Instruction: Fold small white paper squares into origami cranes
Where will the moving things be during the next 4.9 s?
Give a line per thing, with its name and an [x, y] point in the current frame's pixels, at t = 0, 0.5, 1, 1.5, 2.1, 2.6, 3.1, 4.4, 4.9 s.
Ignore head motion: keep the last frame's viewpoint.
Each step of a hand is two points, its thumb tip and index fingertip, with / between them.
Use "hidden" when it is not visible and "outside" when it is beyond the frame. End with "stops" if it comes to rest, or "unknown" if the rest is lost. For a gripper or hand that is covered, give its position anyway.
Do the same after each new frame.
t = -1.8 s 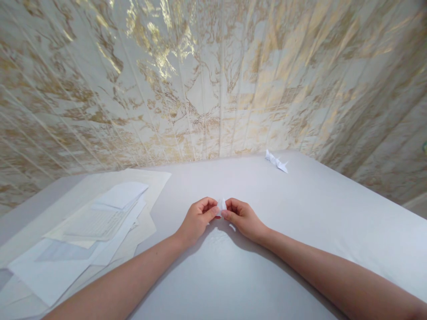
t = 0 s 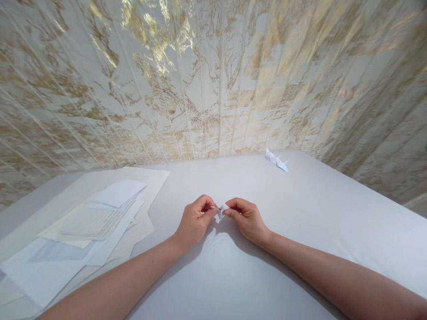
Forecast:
left hand: [216, 209]/[216, 213] [220, 211]/[213, 205] [224, 215]/[215, 204] [224, 214]/[217, 217] [223, 213]/[217, 213] [219, 212]/[218, 212] [219, 213]/[218, 215] [221, 214]/[217, 218] [223, 215]/[217, 218]

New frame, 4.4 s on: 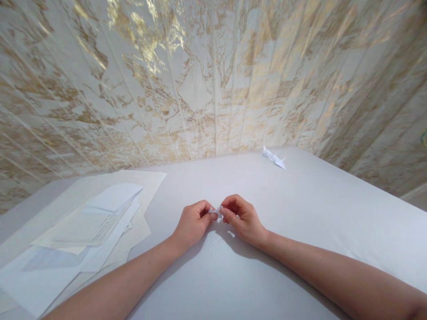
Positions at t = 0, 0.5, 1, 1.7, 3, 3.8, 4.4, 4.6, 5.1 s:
small white origami paper piece: [216, 212] [216, 211] [216, 210] [215, 207] [211, 204] [212, 212] [214, 221] [216, 215] [219, 212]
left hand: [217, 214]/[214, 219] [219, 216]/[213, 218] [219, 214]/[213, 217] [220, 213]/[212, 213] [218, 209]/[209, 212] [215, 210]/[211, 211] [217, 213]/[213, 221] [214, 203]/[214, 216] [218, 215]/[214, 216]
right hand: [220, 210]/[222, 210] [220, 209]/[222, 214] [221, 212]/[222, 217] [221, 209]/[223, 214] [217, 211]/[220, 216] [213, 220]/[220, 222] [217, 224]/[227, 228] [219, 219]/[227, 223] [216, 218]/[223, 220]

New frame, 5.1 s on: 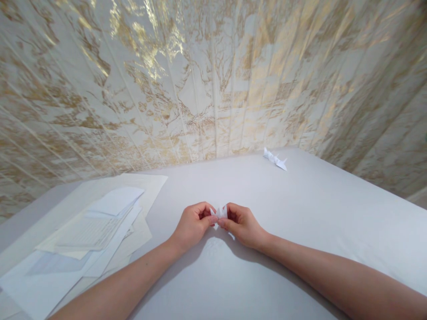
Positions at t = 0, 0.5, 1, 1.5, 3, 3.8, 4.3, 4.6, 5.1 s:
left hand: [220, 218]/[215, 220] [213, 206]/[213, 219] [215, 213]/[216, 210] [213, 214]/[219, 217] [212, 215]/[215, 220] stops

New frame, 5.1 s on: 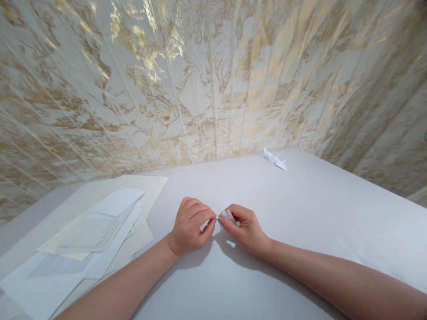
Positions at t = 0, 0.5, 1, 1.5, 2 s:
right hand: [222, 218]/[227, 227] [222, 217]/[229, 226] [224, 213]/[227, 221] [224, 214]/[222, 221] [221, 218]/[217, 222]

